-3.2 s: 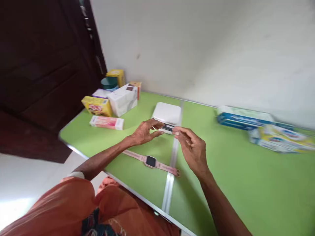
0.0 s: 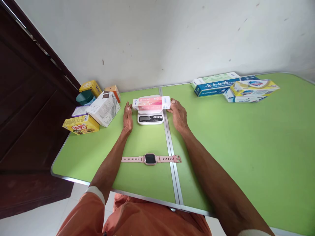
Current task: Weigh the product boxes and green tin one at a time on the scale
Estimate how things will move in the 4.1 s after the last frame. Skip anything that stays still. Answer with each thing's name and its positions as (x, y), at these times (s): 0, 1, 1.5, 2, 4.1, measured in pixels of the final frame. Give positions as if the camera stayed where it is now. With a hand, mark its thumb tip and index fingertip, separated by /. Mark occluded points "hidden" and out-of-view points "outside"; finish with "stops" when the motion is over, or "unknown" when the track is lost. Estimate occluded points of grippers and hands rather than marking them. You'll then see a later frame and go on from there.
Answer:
pink and white toothpaste box: (151, 104) (149, 103) (160, 103) (213, 81) (212, 76)
left hand: (127, 105)/(129, 100) (140, 107)/(136, 100) (151, 105)/(144, 99) (200, 87)/(191, 82) (72, 121)/(76, 121)
right hand: (172, 100)/(166, 99) (166, 102)/(165, 98) (182, 100)/(176, 99) (255, 65)/(242, 77) (101, 132)/(97, 127)

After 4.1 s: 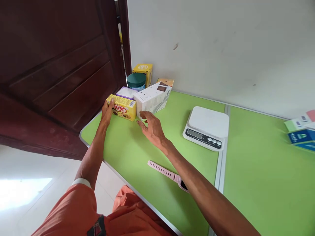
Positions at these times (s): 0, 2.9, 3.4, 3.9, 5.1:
yellow cream puff snack box: (122, 108) (213, 110) (213, 110) (212, 107) outside

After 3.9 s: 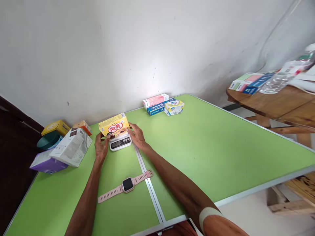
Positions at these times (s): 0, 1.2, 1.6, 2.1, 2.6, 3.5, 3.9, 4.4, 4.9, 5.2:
yellow cream puff snack box: (114, 126) (158, 89) (157, 90) stops
large white product box: (72, 146) (72, 146) (72, 146) (72, 146) (72, 146) (76, 156) (82, 143) (116, 124) stops
left hand: (109, 134)/(105, 132) (150, 96)/(147, 93) (151, 97)/(147, 94) (145, 107)/(144, 105) (84, 157)/(84, 157) (76, 171)/(66, 165) (82, 159)/(72, 152) (112, 134)/(106, 128) (100, 137)/(103, 132) (97, 139)/(104, 133)
right hand: (126, 128)/(125, 123) (165, 91)/(163, 91) (163, 93)/(164, 91) (150, 108)/(149, 103) (94, 155)/(92, 151) (88, 156)/(89, 151) (95, 142)/(97, 141) (125, 126)/(127, 125) (131, 126)/(128, 127) (132, 126)/(128, 127)

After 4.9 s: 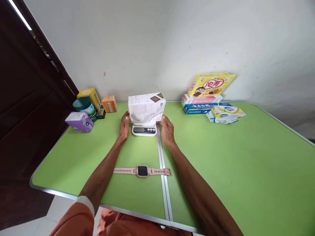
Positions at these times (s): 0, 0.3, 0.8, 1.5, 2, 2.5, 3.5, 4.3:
large white product box: (146, 108) (146, 108) (146, 108) (146, 108) (146, 108) (146, 107) (254, 121) (248, 117)
left hand: (127, 116)/(129, 112) (124, 117)/(129, 113) (124, 116)/(131, 114) (125, 115)/(132, 115) (129, 115)/(132, 115) (141, 116)/(135, 109) (226, 134)/(215, 117) (222, 138)/(212, 124)
right hand: (164, 116)/(156, 115) (164, 116)/(157, 115) (164, 116)/(157, 115) (163, 115)/(157, 115) (164, 115)/(157, 116) (162, 111)/(157, 112) (271, 134)/(259, 135) (232, 132)/(241, 132)

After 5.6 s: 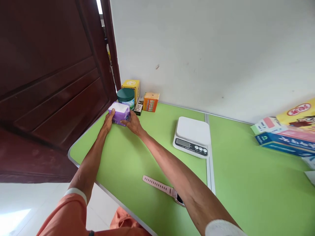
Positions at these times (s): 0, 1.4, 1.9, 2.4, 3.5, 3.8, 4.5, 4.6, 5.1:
purple tissue pack: (120, 113) (201, 120) (201, 120) (201, 120) (201, 120) (201, 120) (203, 116) (205, 118) (281, 139)
left hand: (116, 109)/(120, 111) (173, 114)/(172, 113) (173, 116)/(173, 115) (174, 116)/(173, 116) (175, 116)/(176, 118) (186, 123)/(177, 115) (207, 130)/(201, 108) (211, 130)/(204, 108) (279, 156)/(268, 127)

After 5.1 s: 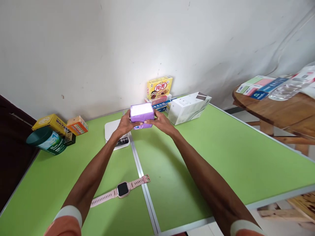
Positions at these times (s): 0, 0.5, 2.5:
purple tissue pack: (142, 115) (160, 111) (165, 111)
left hand: (145, 124)/(138, 111) (161, 119)/(153, 112) unknown
right hand: (143, 121)/(143, 110) (161, 117)/(164, 111) (78, 163)/(76, 155)

